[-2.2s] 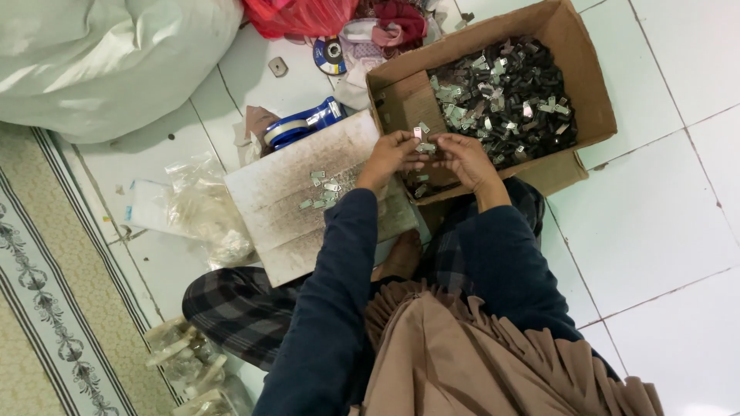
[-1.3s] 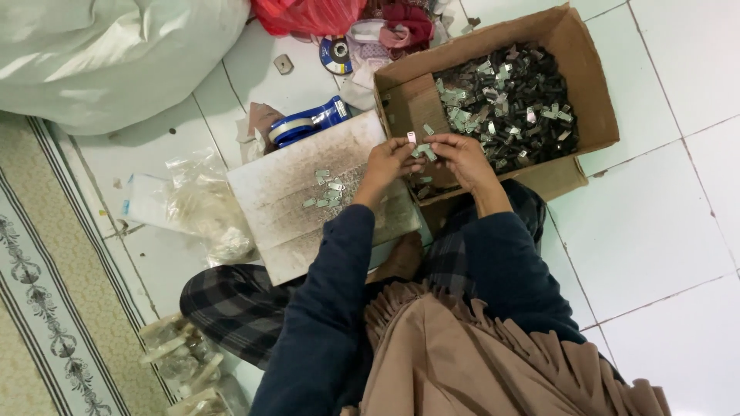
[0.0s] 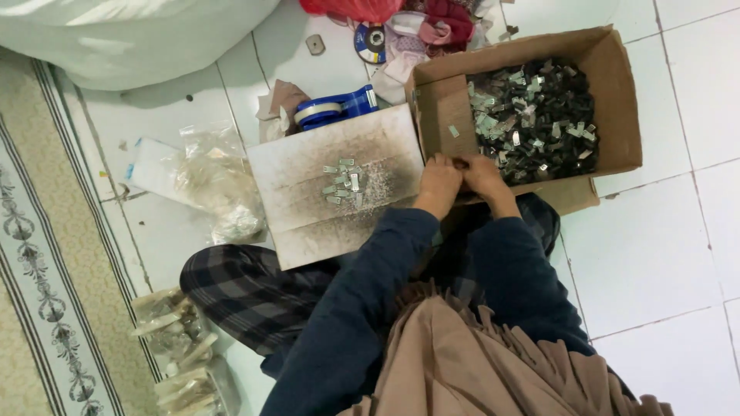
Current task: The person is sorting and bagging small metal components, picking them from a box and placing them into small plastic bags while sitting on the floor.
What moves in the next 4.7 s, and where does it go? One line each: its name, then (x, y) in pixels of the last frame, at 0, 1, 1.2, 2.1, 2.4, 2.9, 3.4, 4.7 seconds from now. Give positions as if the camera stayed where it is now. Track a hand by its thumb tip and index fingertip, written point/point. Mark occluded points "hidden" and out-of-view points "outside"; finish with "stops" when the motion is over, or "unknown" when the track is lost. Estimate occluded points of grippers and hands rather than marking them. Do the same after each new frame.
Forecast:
bunch of small silver metal pieces: hidden hidden hidden (458, 138) (456, 136) (454, 136) (452, 138) (330, 211)
left hand: (444, 180)/(446, 176) (442, 173)/(442, 169) (447, 148)/(451, 134) (450, 138)/(458, 122) (446, 138)/(456, 121) (444, 137)/(456, 122) (441, 140)/(451, 121) (231, 239)/(231, 222)
right hand: (457, 169)/(455, 161) (456, 170)/(454, 178) (463, 164)/(459, 159) (473, 140)/(473, 131) (455, 168)/(454, 163) (453, 185)/(453, 185) (467, 140)/(465, 139) (266, 250)/(254, 243)

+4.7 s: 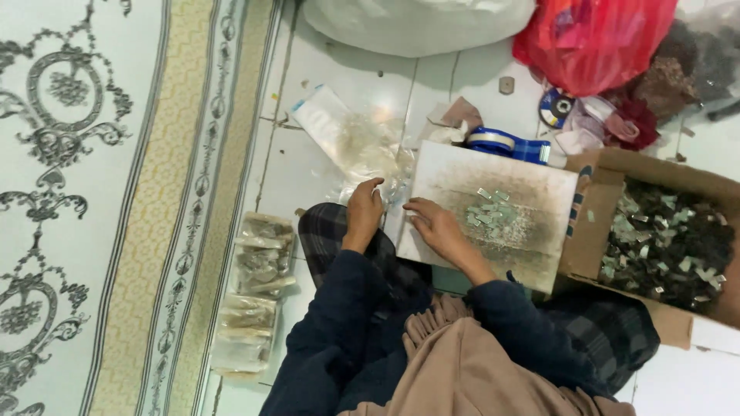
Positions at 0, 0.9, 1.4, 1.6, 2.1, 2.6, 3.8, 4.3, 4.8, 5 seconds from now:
small clear plastic bag: hidden (377, 204) (405, 213) (421, 222) (464, 219) (483, 220) stops
bunch of small silver metal pieces: (491, 211) (491, 211) (491, 211) (491, 211) (509, 206) (515, 210) (507, 205) stops
left hand: (374, 191)/(382, 178) (358, 194)/(358, 189) (402, 233)/(387, 214) (431, 235)/(419, 224) (447, 215)/(449, 212) (464, 210)/(461, 207) stops
right hand: (413, 217)/(404, 206) (386, 210)/(391, 197) (424, 210)/(426, 216) (427, 216)/(435, 226) (487, 214)/(495, 205) (487, 223)/(495, 220) (486, 220)/(491, 212) (501, 220)/(504, 202) (501, 223)/(500, 215) (507, 222)/(503, 210)

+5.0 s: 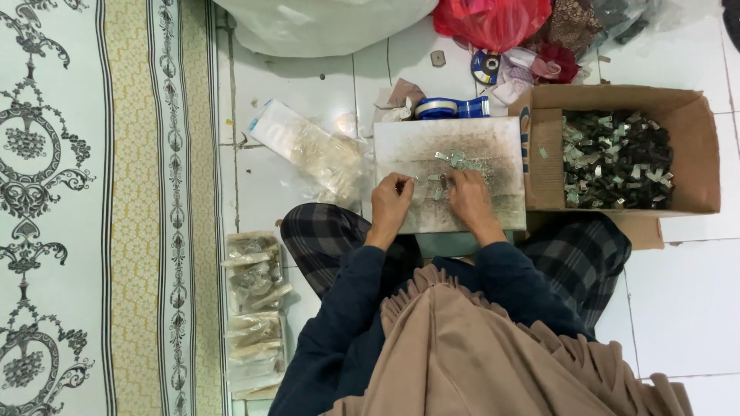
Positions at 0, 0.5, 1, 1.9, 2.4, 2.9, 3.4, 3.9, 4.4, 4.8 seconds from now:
small clear plastic bag: (427, 185) (427, 184) (427, 181) (432, 176) (429, 176) (434, 176) (435, 180) (430, 174) (443, 171) (460, 171)
bunch of small silver metal pieces: (451, 172) (448, 173) (447, 169) (446, 176) (448, 185) (448, 177) (446, 177) (445, 183) (447, 188) (462, 187)
left hand: (411, 180)/(409, 183) (411, 180)/(408, 182) (414, 179)/(412, 181) (408, 167)/(409, 168) (413, 168)/(414, 168) (410, 169)/(409, 166) (413, 177)/(413, 173) (404, 169)/(404, 166) (421, 169)/(423, 165) (435, 166)/(435, 162)
right hand: (455, 186)/(449, 177) (456, 183)/(459, 171) (437, 183)/(431, 172) (455, 175)/(462, 170) (433, 169)/(432, 159) (454, 174)/(466, 152) (454, 176)/(458, 174) (452, 154)/(451, 145) (451, 170)/(450, 166) (486, 162)/(486, 155)

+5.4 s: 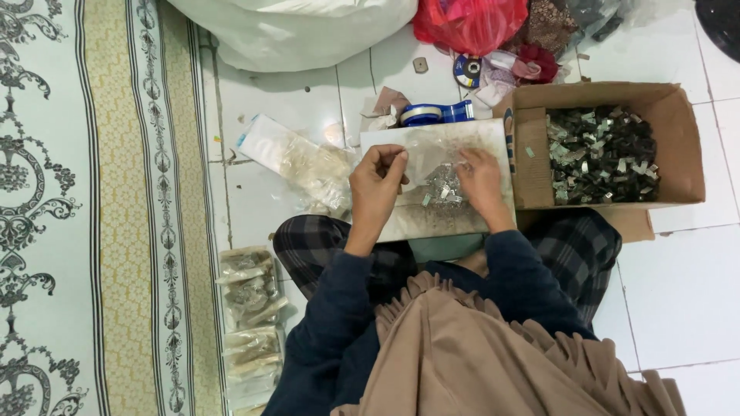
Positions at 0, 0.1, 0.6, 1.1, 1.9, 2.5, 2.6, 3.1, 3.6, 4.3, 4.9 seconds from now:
small clear plastic bag: (432, 157) (423, 155) (424, 169) (436, 179) (419, 162) (430, 173) (434, 175) (441, 174) (450, 168) (451, 182) (434, 161)
bunch of small silver metal pieces: (445, 188) (440, 189) (436, 189) (450, 203) (428, 190) (444, 205) (450, 202) (450, 202) (447, 203) (460, 197) hidden
left hand: (402, 156)/(403, 153) (391, 155)/(392, 150) (401, 164)/(401, 159) (415, 174)/(415, 170) (393, 160)/(394, 153) (409, 168)/(410, 164) (413, 169)/(413, 165) (413, 164)/(415, 159) (424, 164)/(426, 159) (434, 172)/(435, 169) (410, 159)/(412, 153)
right hand: (454, 164)/(459, 151) (447, 181)/(456, 161) (436, 197)/(439, 188) (452, 184)/(456, 174) (424, 198)/(425, 178) (449, 179)/(450, 177) (459, 174)/(458, 169) (469, 163)/(468, 154) (447, 207)/(448, 198) (460, 175)/(464, 168) (438, 214)/(436, 189)

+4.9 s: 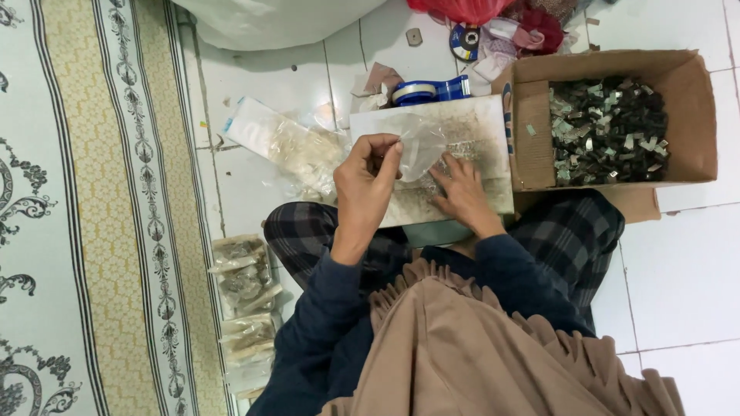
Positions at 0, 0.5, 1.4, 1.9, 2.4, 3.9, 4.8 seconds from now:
small clear plastic bag: (421, 148) (432, 158) (425, 150) (443, 157) (444, 161) (430, 155) (433, 155)
left hand: (394, 146)/(397, 140) (411, 154)/(412, 150) (395, 144)/(398, 136) (420, 154)/(422, 148) (426, 154)/(428, 149) (402, 151)/(404, 145) (405, 153)/(407, 146)
right hand: (434, 198)/(432, 171) (430, 187)/(434, 179) (452, 194)/(452, 161) (457, 178)/(460, 174) (456, 152)/(458, 140) (459, 185)/(454, 170) (453, 179)/(458, 174)

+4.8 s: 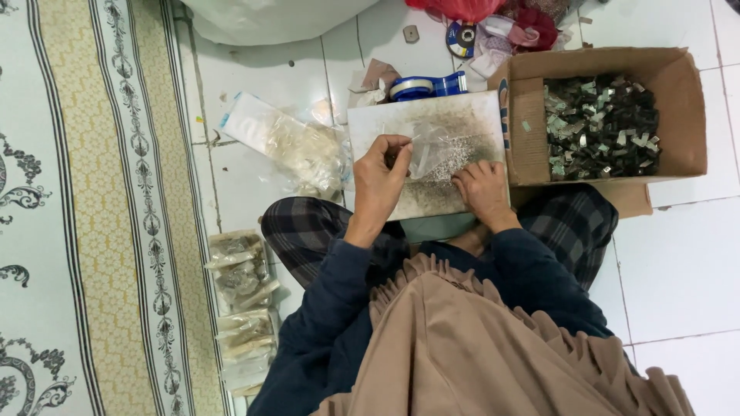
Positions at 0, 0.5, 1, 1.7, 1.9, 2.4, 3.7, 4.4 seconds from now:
small clear plastic bag: (434, 150) (429, 150) (419, 138) (437, 109) (456, 93) (455, 109) (421, 118) (421, 188)
bunch of small silver metal pieces: hidden hidden hidden hidden hidden (421, 187) (413, 150) (415, 151)
left hand: (405, 148)/(407, 142) (401, 147)/(403, 141) (389, 137)/(390, 134) (383, 179)/(385, 171) (391, 177)/(392, 170) (429, 176)/(427, 177) (424, 196)/(427, 191) (415, 188)/(424, 179)
right hand: (452, 177)/(457, 173) (470, 141)/(463, 140) (411, 170)/(448, 123) (419, 126)/(436, 140) (442, 114)/(426, 118) (458, 94)/(438, 116) (436, 90)/(432, 89) (436, 215)/(426, 211)

